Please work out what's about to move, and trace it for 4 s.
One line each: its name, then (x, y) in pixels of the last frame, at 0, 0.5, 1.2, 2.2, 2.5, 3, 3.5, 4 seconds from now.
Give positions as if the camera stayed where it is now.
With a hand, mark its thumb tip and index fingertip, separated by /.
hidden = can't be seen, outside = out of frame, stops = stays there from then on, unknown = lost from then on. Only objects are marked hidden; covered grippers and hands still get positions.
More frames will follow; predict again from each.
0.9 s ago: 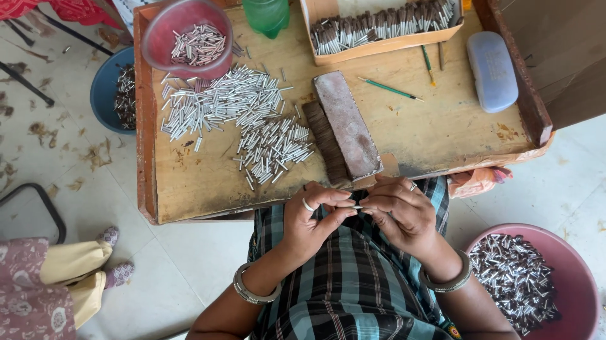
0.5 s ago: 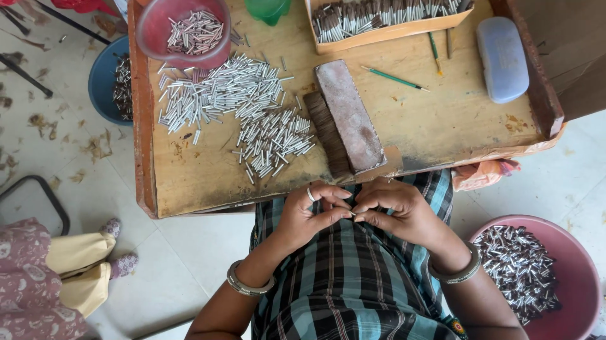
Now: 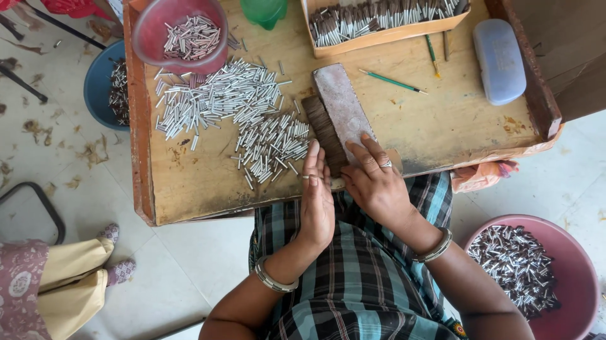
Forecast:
brown leaf wrapper: hidden (334, 183) (350, 184) (339, 190) (350, 186) (356, 193) (359, 199) (352, 206)
small white tube: (194, 143) (194, 143) (194, 143) (194, 143) (195, 142) (261, 166) (356, 202) (359, 209)
left hand: (312, 176)/(313, 142) (327, 185)/(318, 147) (348, 187)/(342, 144) (315, 181)/(313, 175) (201, 144)/(193, 143) (346, 198)/(351, 191) (349, 202)/(351, 191) (352, 210)/(348, 192)
right hand: (348, 177)/(348, 168) (343, 174)/(336, 155) (367, 187)/(365, 179) (351, 192)/(351, 190) (353, 186)/(355, 182) (363, 194)/(361, 191) (364, 206)/(365, 200) (364, 219)/(366, 202)

